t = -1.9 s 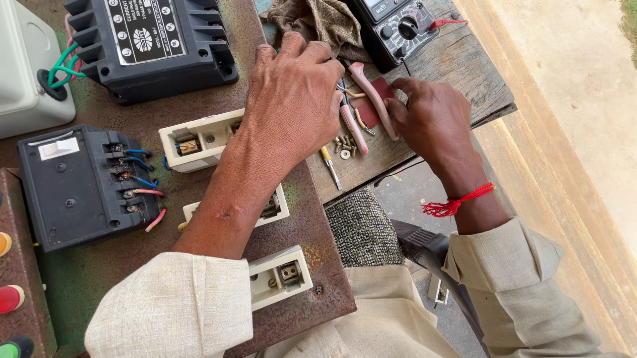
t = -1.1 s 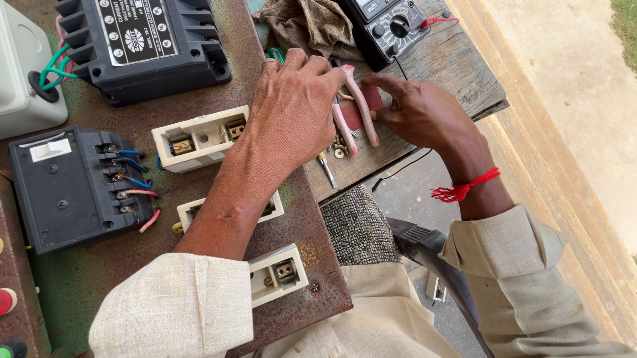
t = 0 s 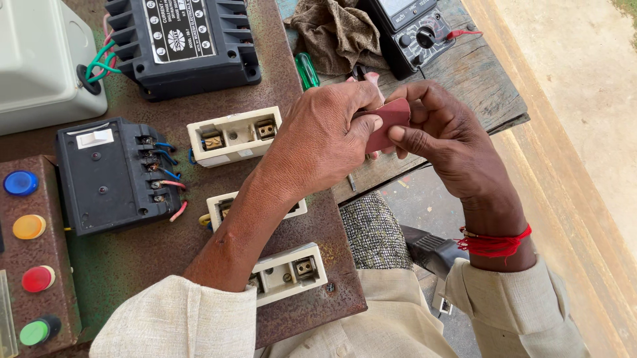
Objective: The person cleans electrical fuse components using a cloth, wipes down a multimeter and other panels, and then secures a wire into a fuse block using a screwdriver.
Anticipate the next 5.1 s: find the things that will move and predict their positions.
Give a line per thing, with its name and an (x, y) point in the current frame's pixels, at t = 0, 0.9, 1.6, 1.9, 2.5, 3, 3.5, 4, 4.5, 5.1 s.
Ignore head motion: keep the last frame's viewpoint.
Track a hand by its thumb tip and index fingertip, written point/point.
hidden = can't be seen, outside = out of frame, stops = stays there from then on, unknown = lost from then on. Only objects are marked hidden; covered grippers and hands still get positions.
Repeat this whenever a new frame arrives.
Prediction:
red sandpaper piece: (385, 124) (350, 144) (321, 146) (217, 108) (207, 153) (212, 179) (216, 182) (220, 186) stops
green-handled screwdriver: (310, 80) (310, 80) (310, 80) (312, 105) (360, 147) (342, 184) (336, 206) (352, 176) (338, 180) (348, 173)
left hand: (377, 122)/(374, 111) (305, 91)/(293, 87) (307, 148)/(306, 137) (197, 106)/(200, 87) (234, 159)/(196, 132) (230, 174)/(206, 157) (231, 176)/(217, 160) (235, 178)/(226, 168) (238, 179)/(231, 169) (239, 178)/(232, 168)
right hand: (395, 130)/(394, 108) (365, 121)/(367, 123) (346, 115)/(334, 127) (322, 126)/(338, 119) (337, 156)/(335, 155) (313, 193)/(317, 187) (305, 202)/(313, 191) (328, 180)/(334, 170) (311, 191)/(327, 163) (311, 187)/(328, 176)

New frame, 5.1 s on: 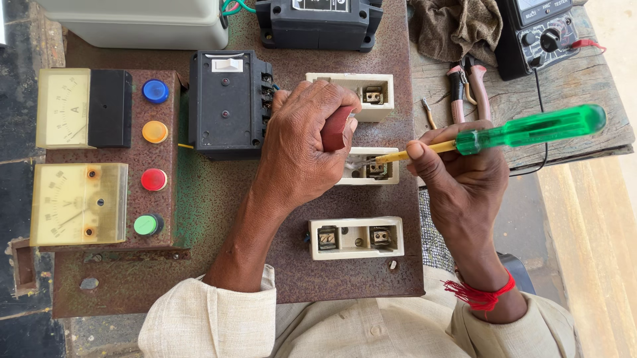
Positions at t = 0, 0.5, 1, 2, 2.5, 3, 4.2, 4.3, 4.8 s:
red sandpaper piece: (336, 128) (336, 129) (337, 128) (342, 149) (340, 145) (339, 149) (335, 149) stops
green-handled screwdriver: (478, 140) (482, 142) (470, 163) (440, 105) (431, 105) (427, 136) (444, 119) (446, 122) (455, 140)
left hand: (355, 123)/(355, 112) (355, 125)/(355, 111) (355, 125)/(355, 111) (363, 150)/(365, 136) (356, 149)/(361, 138) (348, 150)/(364, 139) (353, 153)/(366, 141) (355, 155)/(366, 141) (345, 152)/(367, 140)
right hand: (414, 151)/(433, 145) (414, 152)/(425, 142) (397, 167)/(411, 147) (371, 145)/(390, 131) (373, 158)/(383, 125) (360, 161)/(375, 146) (369, 150)/(389, 136) (370, 147)/(390, 134) (369, 155)/(393, 133)

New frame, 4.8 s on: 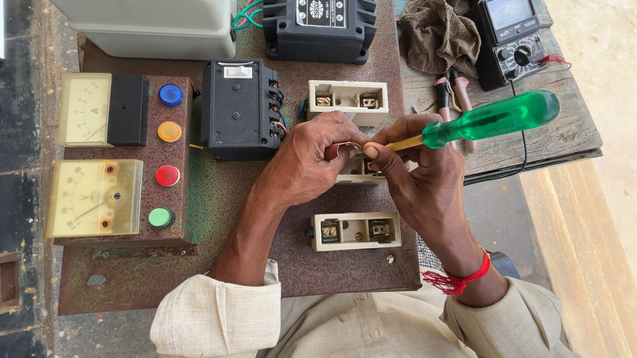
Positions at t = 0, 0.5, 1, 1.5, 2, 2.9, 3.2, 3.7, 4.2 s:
red sandpaper piece: (335, 150) (333, 146) (335, 146) (332, 147) (332, 148) (333, 146) (332, 144) (349, 155) (390, 143)
green-handled screwdriver: (444, 133) (440, 135) (439, 112) (432, 117) (456, 137) (488, 85) (445, 92) (515, 88) (550, 79)
left hand: (347, 153)/(366, 141) (336, 150)/(365, 141) (356, 155)/(367, 141) (343, 151)/(364, 138) (334, 150)/(363, 143) (341, 148)/(363, 143) (350, 145)/(361, 141) (374, 160)/(370, 146) (417, 156)/(415, 148)
right hand: (370, 151)/(390, 131) (371, 155)/(384, 143) (366, 142)/(382, 124) (361, 140)/(385, 127) (384, 152)/(394, 140) (415, 116)/(427, 113) (381, 130)/(397, 122) (457, 110)/(452, 107) (488, 103)/(483, 97)

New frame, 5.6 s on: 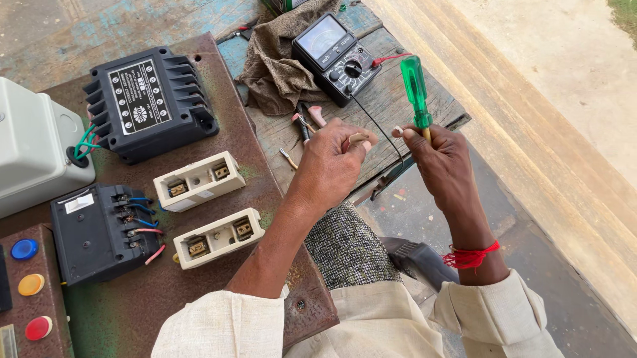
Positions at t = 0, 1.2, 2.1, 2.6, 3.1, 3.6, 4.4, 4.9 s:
red sandpaper piece: (360, 138) (421, 144) (212, 170) (171, 204) (176, 205) (179, 207) stops
green-handled screwdriver: (421, 111) (482, 104) (334, 158) (262, 216) (273, 211) (244, 208) (239, 187) (256, 166)
left hand: (367, 146)/(373, 138) (419, 150)/(416, 148) (221, 172)/(208, 184) (184, 203)/(202, 202) (185, 206)/(203, 203) (185, 208)/(204, 206) (184, 210)/(202, 207) (190, 210)/(206, 207)
right hand: (406, 129)/(395, 134) (457, 122)/(473, 113) (298, 185)/(293, 181) (222, 235)/(222, 224) (234, 223)/(231, 214) (212, 231)/(208, 224) (211, 222)/(214, 223) (238, 201)/(239, 206)

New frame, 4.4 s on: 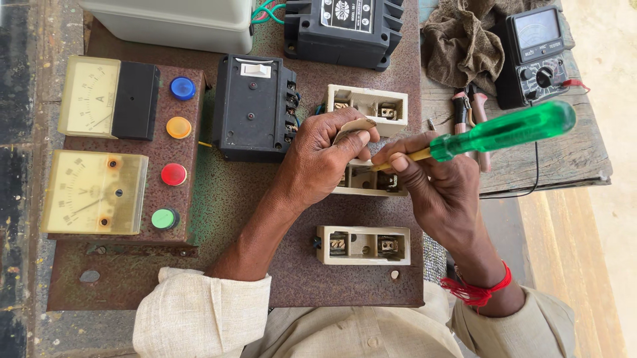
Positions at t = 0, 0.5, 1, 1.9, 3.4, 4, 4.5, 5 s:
red sandpaper piece: (354, 128) (355, 130) (362, 180) (373, 241) (335, 203) (380, 167) (435, 159) (426, 158)
green-handled screwdriver: (455, 145) (514, 140) (492, 198) (505, 188) (556, 206) (446, 102) (469, 96) (469, 96)
left hand: (366, 133)/(376, 139) (367, 136)/(377, 141) (375, 172)/(383, 163) (361, 245)/(382, 221) (352, 193)/(364, 183) (378, 184)/(381, 135) (425, 189)/(430, 128) (434, 168)/(415, 166)
right hand: (396, 161)/(387, 162) (457, 160)/(440, 163) (436, 214)/(427, 212) (454, 202)/(448, 203) (497, 218)/(476, 211) (437, 131)/(449, 119) (434, 169)/(428, 171) (444, 161)/(434, 154)

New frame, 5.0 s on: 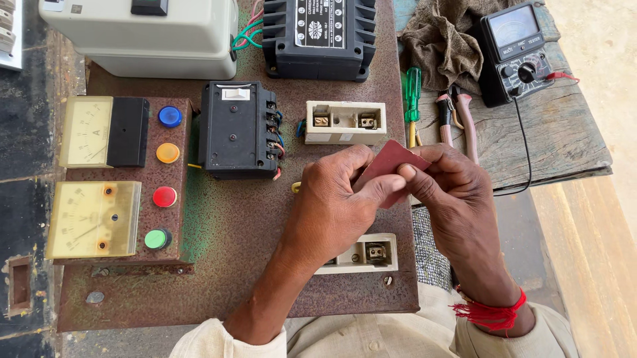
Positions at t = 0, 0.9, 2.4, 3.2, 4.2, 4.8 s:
red sandpaper piece: (390, 169) (401, 156) (285, 105) (285, 116) hidden hidden
brown cloth rag: (442, 48) (442, 48) (442, 48) outside (477, 14) (556, 47)
black analog multimeter: (515, 54) (515, 54) (515, 54) (515, 54) (510, 66) (539, 83)
left hand: (396, 179)/(380, 178) (303, 121)/(299, 131) (276, 110)/(272, 102) (274, 118)/(272, 106) (440, 34)/(434, 34) (569, 92)/(572, 73)
right hand: (409, 171)/(400, 164) (424, 159)/(419, 155) (335, 120)/(356, 103) outside (467, 110)/(518, 44) (484, 114)/(538, 67)

